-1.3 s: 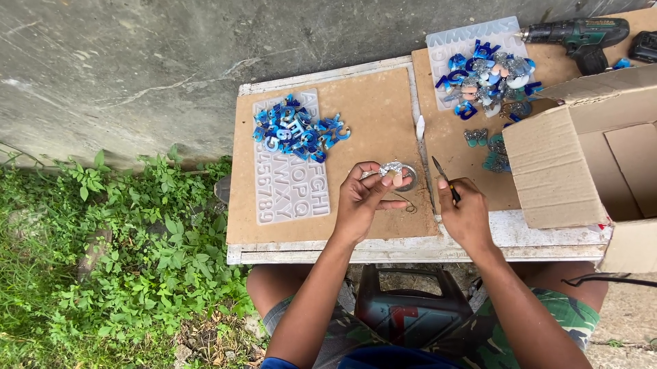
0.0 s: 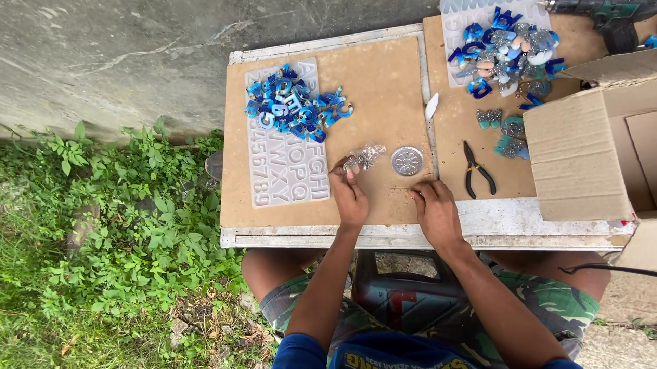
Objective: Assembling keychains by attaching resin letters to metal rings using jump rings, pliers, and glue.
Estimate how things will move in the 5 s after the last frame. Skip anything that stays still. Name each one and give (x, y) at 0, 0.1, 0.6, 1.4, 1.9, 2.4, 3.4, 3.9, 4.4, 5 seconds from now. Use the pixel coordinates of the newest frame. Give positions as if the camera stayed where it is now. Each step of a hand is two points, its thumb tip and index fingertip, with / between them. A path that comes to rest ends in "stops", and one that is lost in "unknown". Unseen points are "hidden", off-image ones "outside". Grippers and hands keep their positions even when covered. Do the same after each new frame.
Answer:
pink and silver glitter resin letter keychain: (354, 167) (354, 167) (355, 166) (356, 167) (361, 175) (369, 169) (396, 176) (396, 175) (396, 175) (388, 172)
thin toothpick-like stick: (404, 189) (404, 189) (423, 177) (416, 168) (418, 167) (428, 166) (418, 174) (419, 173) (418, 174) (429, 170)
left hand: (347, 172)/(347, 170) (347, 172)/(346, 171) (351, 171)/(348, 170) (351, 174)/(350, 173) (356, 179)/(356, 178) (361, 170)/(364, 171) (386, 176)/(395, 171) (387, 176)/(396, 173) (386, 177)/(397, 173) (378, 174)/(385, 172)
right hand: (410, 192)/(414, 188) (411, 192)/(413, 190) (427, 183)/(423, 176) (425, 170)/(424, 169) (422, 170)/(421, 169) (435, 157)/(430, 160) (435, 170)/(432, 167) (436, 170)/(432, 167) (437, 171)/(433, 167) (444, 166)/(438, 163)

